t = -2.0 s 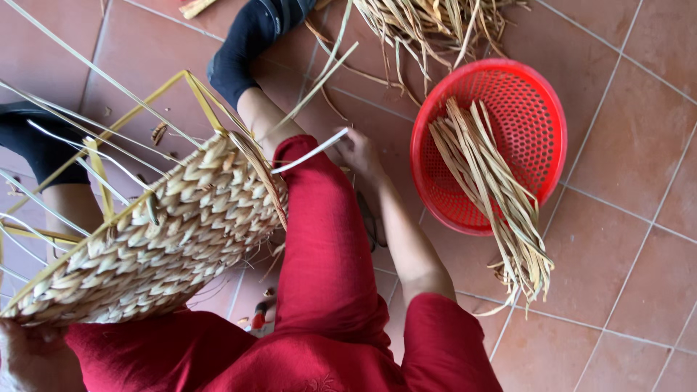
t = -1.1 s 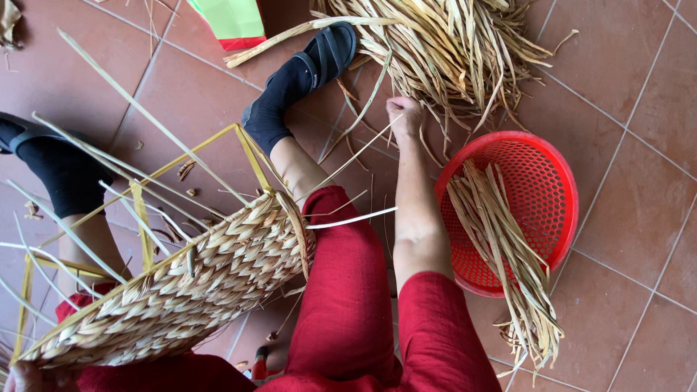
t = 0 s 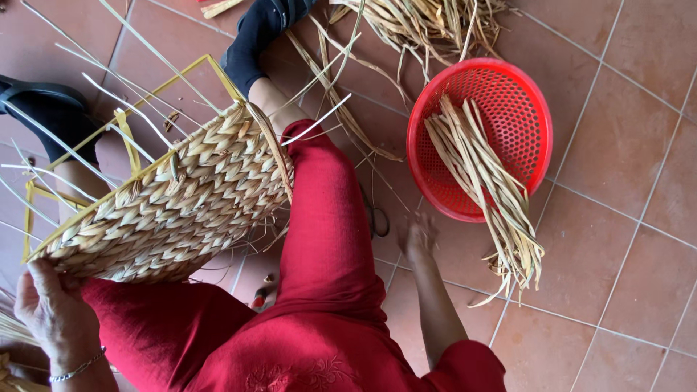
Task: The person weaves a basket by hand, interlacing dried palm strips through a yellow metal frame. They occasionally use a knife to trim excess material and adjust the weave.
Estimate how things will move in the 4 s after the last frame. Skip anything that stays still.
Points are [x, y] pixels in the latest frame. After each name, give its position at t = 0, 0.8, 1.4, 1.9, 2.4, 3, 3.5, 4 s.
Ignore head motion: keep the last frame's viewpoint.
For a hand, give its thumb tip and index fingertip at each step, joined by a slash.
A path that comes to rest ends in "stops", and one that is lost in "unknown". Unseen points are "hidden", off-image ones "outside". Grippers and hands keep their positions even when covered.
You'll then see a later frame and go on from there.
woven basket with yellow metal frame: [169, 201] [163, 199] [155, 178] stops
long dried palm weaving strip: [332, 93] [331, 76] [428, 100] [301, 148] [249, 170] [253, 191] [264, 178] [283, 182]
left hand: [37, 267]/[60, 268] [19, 280]/[44, 276] [82, 256]/[56, 250] [246, 228]/[252, 215] [137, 238]/[130, 231] [124, 269]/[123, 269] [100, 264]/[97, 253] [100, 243]/[80, 240]
right hand: [398, 225]/[408, 214] [358, 111]/[362, 107] [429, 107]/[440, 80] [314, 104]/[301, 74] [311, 133]/[303, 122] [334, 140]/[332, 132] [401, 112]/[399, 109] [410, 123]/[401, 128]

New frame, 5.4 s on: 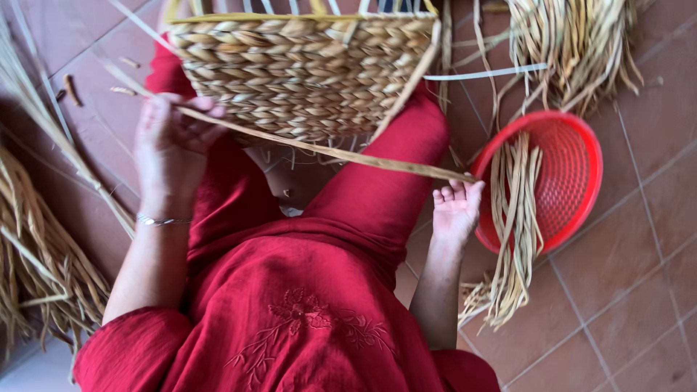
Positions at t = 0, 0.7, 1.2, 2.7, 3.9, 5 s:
woven basket with yellow metal frame: [305, 71] [305, 71] [305, 71] [305, 71] [304, 45] [311, 52]
long dried palm weaving strip: [305, 146] [232, 207] [264, 186] [244, 172] [272, 148] [280, 159]
left hand: [160, 104]/[177, 103] [270, 146]/[275, 137] [301, 155]/[310, 141] [215, 108]/[221, 100] [213, 29]/[214, 28] [230, 35]/[243, 26]
right hand: [482, 183]/[467, 174] [396, 184]/[403, 187] [409, 179]/[409, 178] [390, 197]/[398, 192] [229, 49]/[210, 13] [254, 67]/[219, 23]

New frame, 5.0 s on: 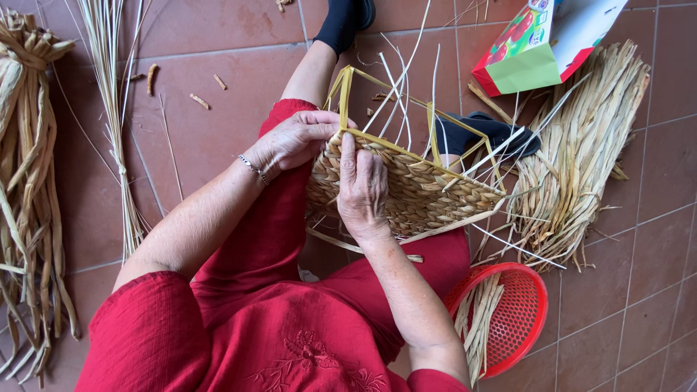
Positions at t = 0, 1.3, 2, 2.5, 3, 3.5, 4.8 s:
long dried palm weaving strip: [332, 240] [334, 231] [336, 232] [333, 237] [369, 234] [499, 258] [250, 120]
left hand: [335, 125]/[348, 124] [336, 129]/[349, 131] [337, 128]/[346, 129] [293, 107]/[297, 107] [340, 139]/[347, 127] [332, 151]/[350, 129] [341, 108]/[346, 104]
right hand: [348, 163]/[349, 131] [353, 150]/[353, 157] [344, 144]/[349, 138] [358, 160]/[359, 154] [371, 238]/[361, 231] [563, 324]/[537, 288] [348, 160]/[350, 139]

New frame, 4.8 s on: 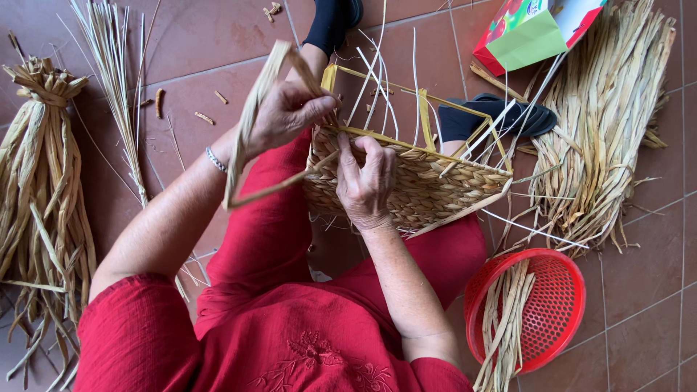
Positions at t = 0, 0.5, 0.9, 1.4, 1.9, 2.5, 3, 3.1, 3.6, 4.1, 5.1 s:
long dried palm weaving strip: [245, 125] [236, 75] [239, 80] [233, 91] [331, 173] [371, 229] [375, 238] [376, 236] [409, 233] [459, 237] [253, 24]
left hand: [331, 102]/[337, 97] [335, 124]/[343, 110] [334, 123]/[339, 114] [332, 124]/[345, 92] [327, 120]/[327, 112] [327, 119]/[327, 112] [329, 120]/[334, 108] [328, 121]/[333, 110] [319, 136]/[339, 115] [329, 126]/[339, 110] [350, 107]/[353, 96]
right hand: [345, 153]/[343, 132] [339, 151]/[338, 133] [340, 151]/[340, 134] [338, 136]/[345, 141] [329, 215]/[335, 219] [407, 347]/[408, 349] [402, 276]/[409, 262] [381, 243]/[388, 220] [421, 247]/[417, 231] [515, 239]/[492, 249] [358, 156]/[357, 132]

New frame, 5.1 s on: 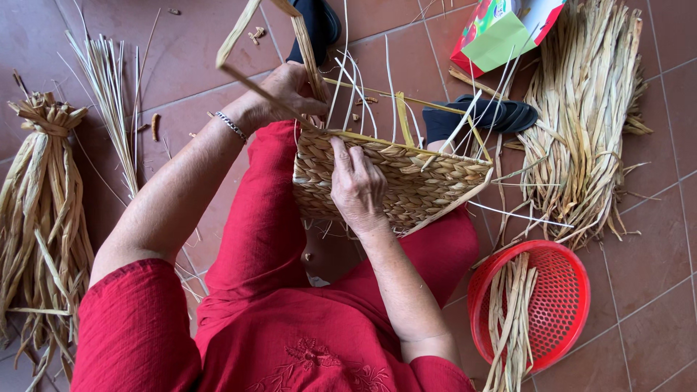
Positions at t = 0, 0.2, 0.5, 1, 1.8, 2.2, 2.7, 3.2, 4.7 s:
long dried palm weaving strip: [231, 44] [241, 36] [272, 58] [266, 31] [374, 233] [383, 229] [352, 189] [393, 243] [323, 63]
left hand: [329, 113]/[331, 103] [337, 125]/[346, 109] [331, 134]/[339, 121] [334, 129]/[324, 127] [306, 134]/[328, 113] [320, 133]/[331, 120] [328, 119]/[319, 117] [329, 128]/[323, 122] [330, 113]/[336, 102]
right hand: [341, 159]/[337, 136] [343, 165]/[337, 135] [341, 169]/[334, 143] [333, 143]/[341, 150] [420, 334]/[426, 337] [427, 322]/[435, 308] [355, 196]/[365, 204] [403, 251]/[398, 241] [339, 158]/[335, 139]

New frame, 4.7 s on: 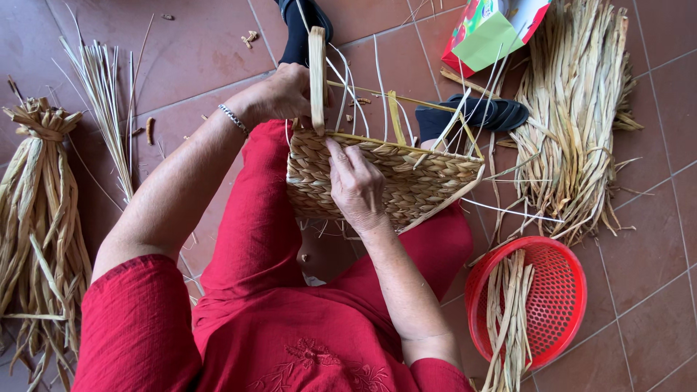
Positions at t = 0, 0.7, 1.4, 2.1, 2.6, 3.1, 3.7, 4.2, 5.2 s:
long dried palm weaving strip: [317, 65] [349, 79] [342, 86] [360, 227] [357, 236] [361, 247] [399, 236] [457, 227] [344, 52]
left hand: [325, 114]/[330, 103] [328, 131]/[335, 116] [329, 97]/[330, 100] [310, 159]/[337, 113] [318, 154]/[329, 127] [319, 138]/[322, 133] [319, 122]/[312, 122] [314, 129]/[324, 120] [343, 116]/[346, 100]
right hand: [334, 159]/[330, 139] [337, 167]/[329, 142] [330, 164]/[335, 174] [392, 307]/[396, 313] [389, 341]/[397, 346] [403, 342]/[410, 326] [409, 233]/[407, 230] [498, 212]/[471, 218] [351, 163]/[350, 148]

